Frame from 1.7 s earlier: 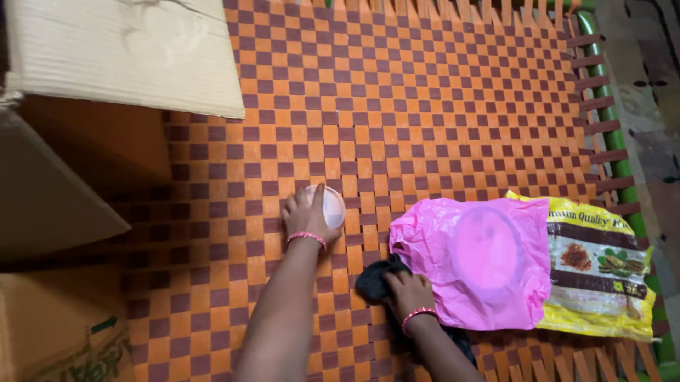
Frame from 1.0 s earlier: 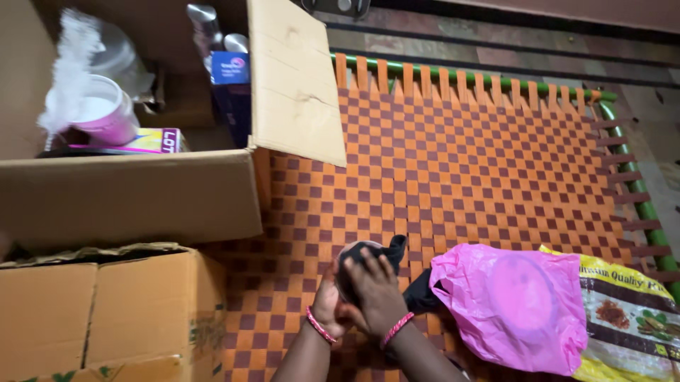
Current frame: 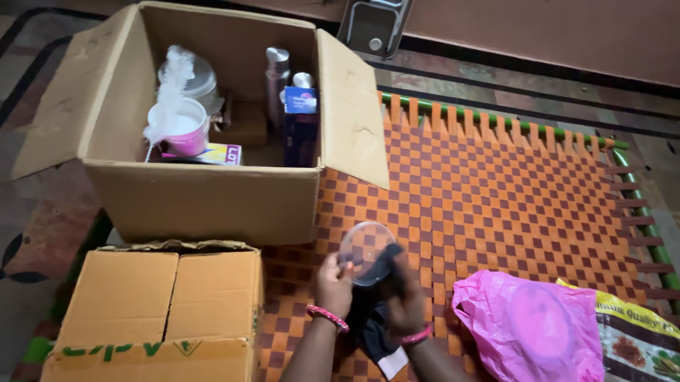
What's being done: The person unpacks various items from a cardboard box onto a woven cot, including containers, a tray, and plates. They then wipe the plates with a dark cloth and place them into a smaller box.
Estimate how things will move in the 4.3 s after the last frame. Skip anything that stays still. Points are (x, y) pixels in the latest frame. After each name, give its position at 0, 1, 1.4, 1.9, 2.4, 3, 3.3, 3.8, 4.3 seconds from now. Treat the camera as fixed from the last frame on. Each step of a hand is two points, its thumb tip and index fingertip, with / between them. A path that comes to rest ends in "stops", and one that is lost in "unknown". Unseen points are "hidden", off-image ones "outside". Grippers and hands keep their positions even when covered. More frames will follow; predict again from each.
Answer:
clear round plastic lid: (368, 253) (313, 158) (230, 115) hidden hidden hidden hidden hidden hidden
black cloth with white cuff: (374, 308) (339, 304) stops
left hand: (355, 267)/(357, 255) (193, 165)/(185, 151) (132, 150)/(111, 129) (120, 149)/(103, 133) unknown
right hand: (389, 283)/(396, 257) (341, 171)/(347, 159) (250, 113)/(255, 106) (254, 176)/(252, 163) (423, 316)/(418, 306) (450, 343)/(447, 324) (452, 341)/(449, 323) (451, 337)/(444, 330) (448, 324)/(454, 308)

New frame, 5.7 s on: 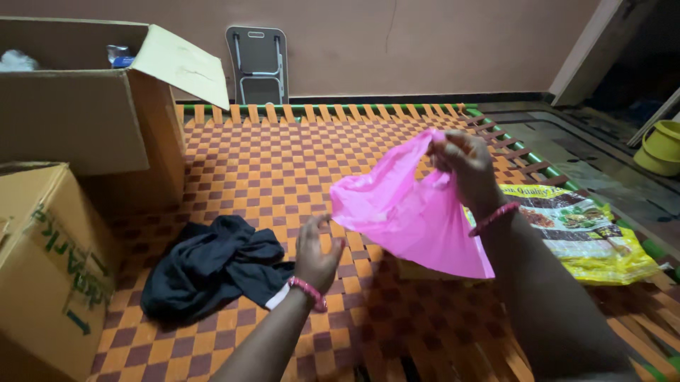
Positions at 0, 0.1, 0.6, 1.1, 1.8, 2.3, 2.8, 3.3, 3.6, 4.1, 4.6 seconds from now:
pink plastic bag with contents: (414, 212) (420, 210) (373, 214) (350, 227) (366, 259) (338, 216) (306, 182) stops
small flat cardboard box: (425, 270) (425, 270) (425, 270) (425, 270) (425, 270) (433, 234) (407, 249) (389, 262) (397, 250) (409, 230) (360, 121)
left hand: (337, 243)/(325, 223) (333, 228)/(318, 212) (341, 256)/(325, 232) (317, 264)/(318, 259) (370, 331)/(378, 266) (342, 247)/(348, 235) (378, 274)/(353, 246) (368, 257)/(341, 251) (375, 237)/(346, 216) (402, 204)/(386, 174) (350, 92)/(336, 58)
right hand: (443, 147)/(432, 152) (456, 129)/(447, 138) (441, 89)/(448, 115) (409, 133)/(409, 140) (446, 217)/(450, 223) (429, 236)/(454, 209) (430, 242)/(438, 242) (424, 245)/(417, 249) (435, 242)/(424, 243) (449, 248)/(423, 245) (421, 249)/(414, 242)

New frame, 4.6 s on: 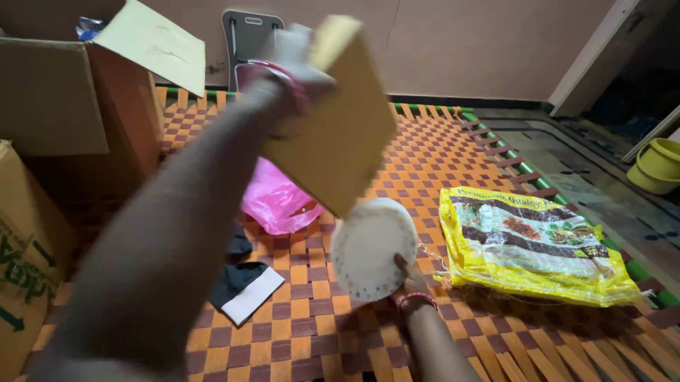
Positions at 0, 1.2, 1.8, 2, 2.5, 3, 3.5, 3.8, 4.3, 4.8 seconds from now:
black cloth with white cuff: (236, 274) (236, 274) (236, 274) (236, 274) (198, 290) (315, 266) (250, 267) (290, 262) (275, 285) (275, 268)
small flat cardboard box: (331, 122) (183, 235) stops
white plate with dotted rim: (373, 249) (445, 240) (371, 264) (348, 273) (256, 219) (301, 258) (301, 250) (300, 257) (314, 264) (329, 267)
left hand: (324, 92)/(311, 57) (288, 299)/(266, 268) (303, 274)/(319, 266) (308, 257)/(332, 253) (199, 222)/(230, 208) (267, 254)/(294, 247) (248, 247)/(279, 244) (257, 246)/(290, 243) (270, 248)/(301, 249) (280, 252)/(308, 254)
right hand: (398, 257)/(393, 249) (477, 255)/(481, 252) (406, 259)/(403, 244) (397, 260)/(388, 245) (293, 320)/(291, 303) (346, 239)/(355, 218) (277, 304)/(271, 278) (313, 264)/(319, 242) (304, 315)/(308, 288) (291, 279)/(300, 263)

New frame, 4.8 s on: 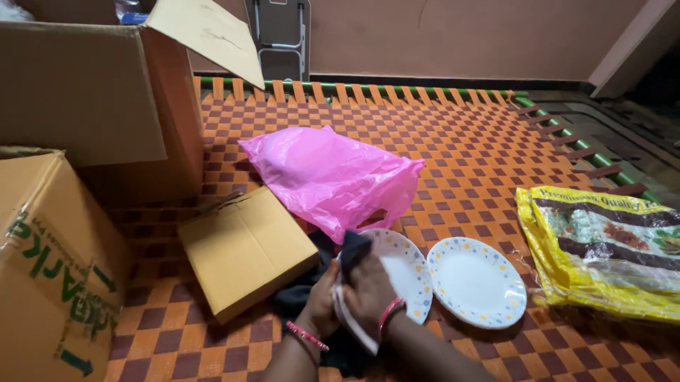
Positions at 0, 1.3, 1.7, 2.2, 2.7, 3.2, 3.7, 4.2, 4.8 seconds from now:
black cloth with white cuff: (340, 286) (367, 314) (336, 295) (350, 340) (400, 327) (352, 306) (371, 317) (367, 301) (379, 278)
white plate with dotted rim: (388, 278) (365, 270) (377, 281) (359, 268) (374, 257) (358, 260) (365, 270) (370, 269) (376, 273)
left hand: (333, 261)/(363, 263) (318, 258)/(345, 252) (321, 260)/(356, 260) (313, 246)/(343, 242) (319, 257)/(357, 249) (312, 257)/(343, 255) (321, 258)/(350, 256) (337, 262)/(358, 255) (341, 264)/(370, 262)
right hand: (346, 291)/(353, 272) (379, 311)/(394, 286) (342, 280)/(354, 255) (383, 312)/(374, 295) (440, 243)/(434, 223) (352, 313)/(356, 277) (391, 271)/(387, 250) (373, 271)/(375, 248) (370, 263)/(377, 241)

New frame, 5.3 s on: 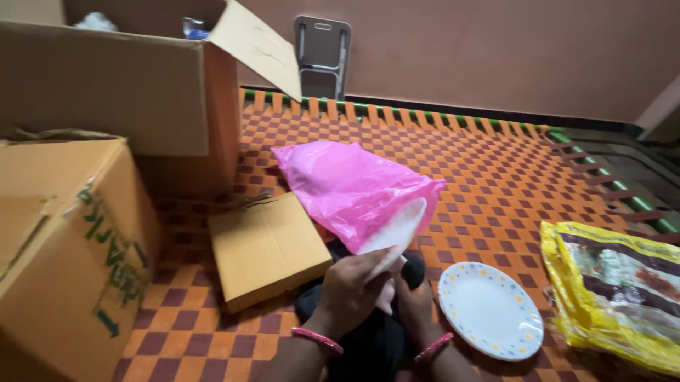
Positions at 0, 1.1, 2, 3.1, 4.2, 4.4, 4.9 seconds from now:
black cloth with white cuff: (377, 313) (339, 318) (336, 309) (362, 314) (385, 266) (401, 275) (385, 282)
white plate with dotted rim: (393, 239) (281, 246) stops
white plate with dotted rim: (490, 310) (490, 310) (464, 275) (391, 298) (377, 303) (379, 302) (386, 301)
left hand: (383, 275)/(387, 256) (448, 302)/(433, 280) (431, 257)/(425, 243) (341, 278)/(368, 277) (341, 280)/(347, 261) (341, 279)/(348, 261) (336, 278)/(354, 262)
right hand: (400, 275)/(399, 266) (387, 282)/(408, 265) (405, 281)/(409, 262) (369, 335)/(362, 296) (376, 293)/(380, 269) (391, 303)/(395, 273) (375, 309)/(371, 283)

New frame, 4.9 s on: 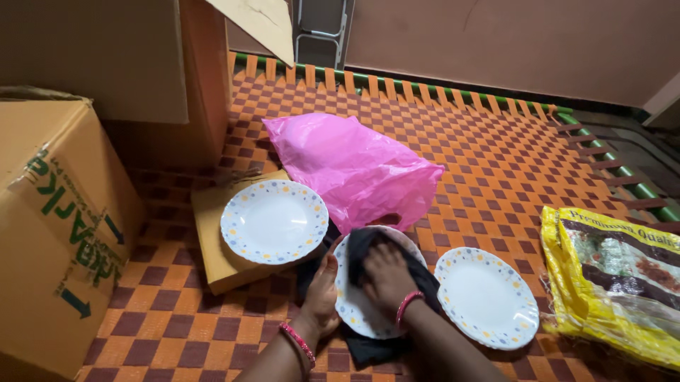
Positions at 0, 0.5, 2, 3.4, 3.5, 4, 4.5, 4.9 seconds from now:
black cloth with white cuff: (377, 260) (378, 302) (382, 258) (380, 314) (392, 317) (390, 267) (402, 238) (381, 285)
white plate with dotted rim: (378, 281) (380, 278) (372, 278) (370, 272) (389, 252) (357, 253) (371, 261) (370, 257)
left hand: (327, 255)/(347, 238) (307, 253)/(351, 242) (320, 247)/(355, 244) (305, 246)/(356, 246) (309, 249)/(354, 246) (315, 246)/(349, 244) (328, 250)/(359, 248) (310, 247)/(355, 250)
right hand: (366, 287)/(363, 260) (357, 335)/(336, 315) (340, 268)/(344, 230) (412, 319)/(409, 292) (433, 272)/(430, 253) (366, 283)/(369, 252) (369, 239)/(375, 218) (335, 305)/(329, 282)

